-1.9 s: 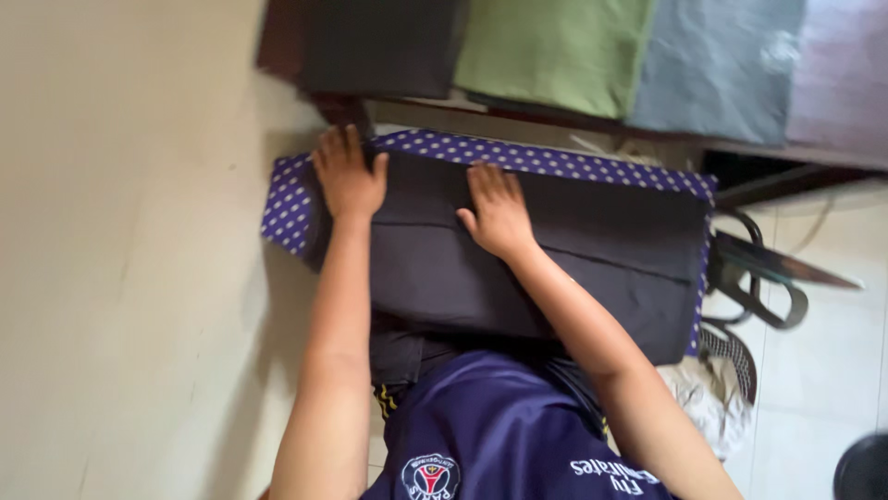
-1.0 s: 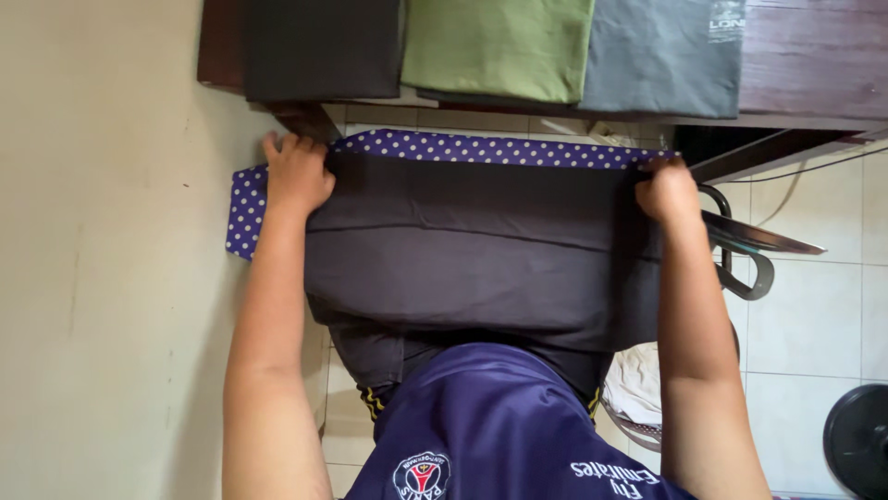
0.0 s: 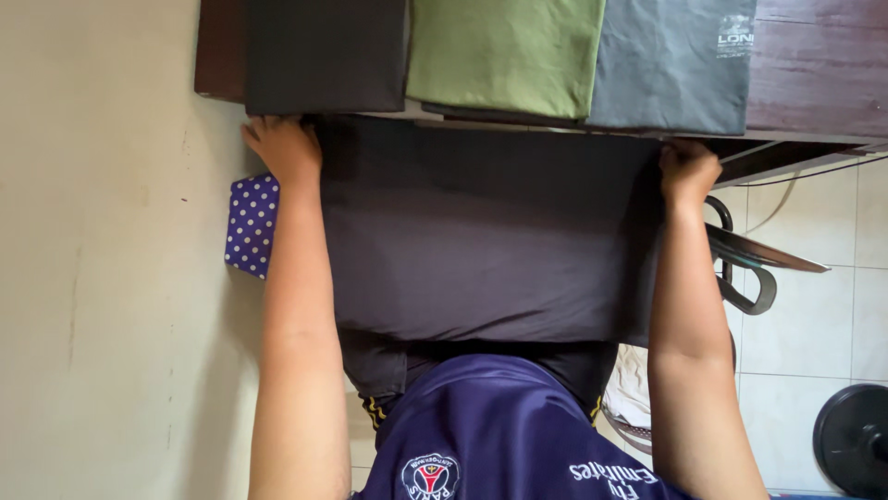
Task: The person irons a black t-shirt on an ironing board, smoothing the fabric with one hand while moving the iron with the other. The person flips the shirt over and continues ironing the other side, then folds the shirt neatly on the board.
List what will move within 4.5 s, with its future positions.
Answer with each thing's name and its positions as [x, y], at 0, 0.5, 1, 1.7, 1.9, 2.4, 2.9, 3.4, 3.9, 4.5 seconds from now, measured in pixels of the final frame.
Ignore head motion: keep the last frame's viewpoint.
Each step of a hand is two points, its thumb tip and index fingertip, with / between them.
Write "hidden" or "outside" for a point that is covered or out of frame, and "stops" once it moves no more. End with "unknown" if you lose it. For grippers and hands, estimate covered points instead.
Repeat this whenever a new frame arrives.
black t-shirt: [479, 233] [470, 234] [468, 238] [467, 236] [472, 242] [478, 208] [464, 207] [466, 208] [464, 212] [477, 212]
left hand: [307, 125]/[295, 107] [321, 233]/[290, 213] [274, 256]/[236, 276] [305, 319]/[308, 333] [283, 317]/[297, 316] [237, 236]/[262, 216] [218, 282]/[232, 269] [261, 264]/[241, 252] [257, 268]/[242, 254] [489, 243]/[489, 234]
right hand: [668, 144]/[681, 136] [624, 242]/[645, 220] [645, 270]/[674, 262] [655, 309]/[661, 301] [692, 305]/[695, 289] [719, 235]/[697, 222] [668, 253]/[665, 258] [662, 252]/[660, 255] [675, 258]/[669, 269] [632, 262]/[647, 242]

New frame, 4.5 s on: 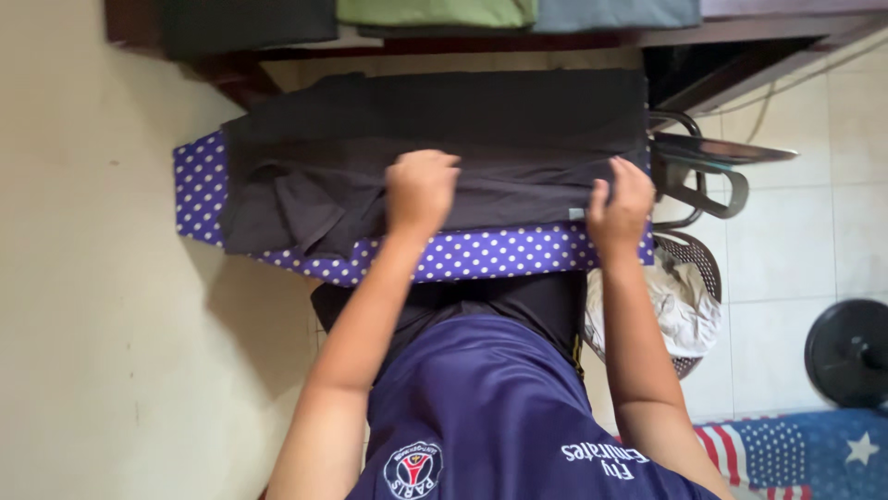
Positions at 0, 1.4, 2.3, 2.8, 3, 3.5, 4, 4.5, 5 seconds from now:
black t-shirt: [441, 146] [430, 147] [424, 177] [432, 175] [431, 175] [445, 169] stops
left hand: [453, 170]/[453, 162] [426, 211]/[413, 191] [317, 228]/[301, 221] [257, 218]/[267, 218] [252, 226]/[267, 221] [323, 173]/[298, 155] [348, 185]/[301, 155] [291, 217]/[254, 185] [267, 209]/[234, 198]
right hand: [602, 183]/[615, 161] [491, 196]/[491, 178] [337, 256]/[323, 249] [326, 260]/[315, 248] [326, 233]/[327, 229] [375, 103]/[371, 89] [361, 168]/[338, 140] [375, 194]/[363, 165] [368, 196]/[366, 169]

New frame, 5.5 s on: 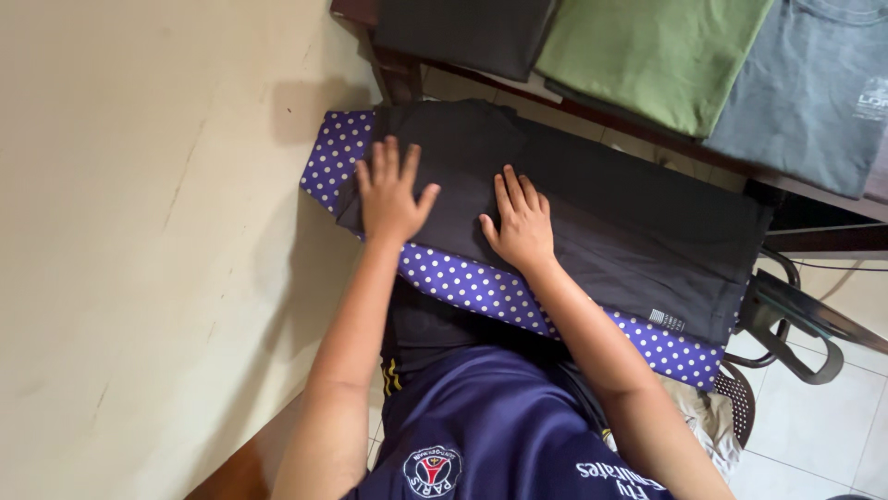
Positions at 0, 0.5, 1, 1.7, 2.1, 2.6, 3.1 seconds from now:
left hand: [435, 186]/[409, 145] [465, 175]/[458, 128] [537, 245]/[541, 231] [591, 289]/[612, 258] [540, 223]/[545, 213] [561, 239]/[564, 230] [623, 349]/[660, 309]
right hand: [484, 218]/[500, 176] [485, 219]/[503, 174] [553, 248]/[574, 214] [597, 291]/[623, 260] [626, 288]/[659, 262] [580, 279]/[602, 247] [721, 352]/[736, 351]

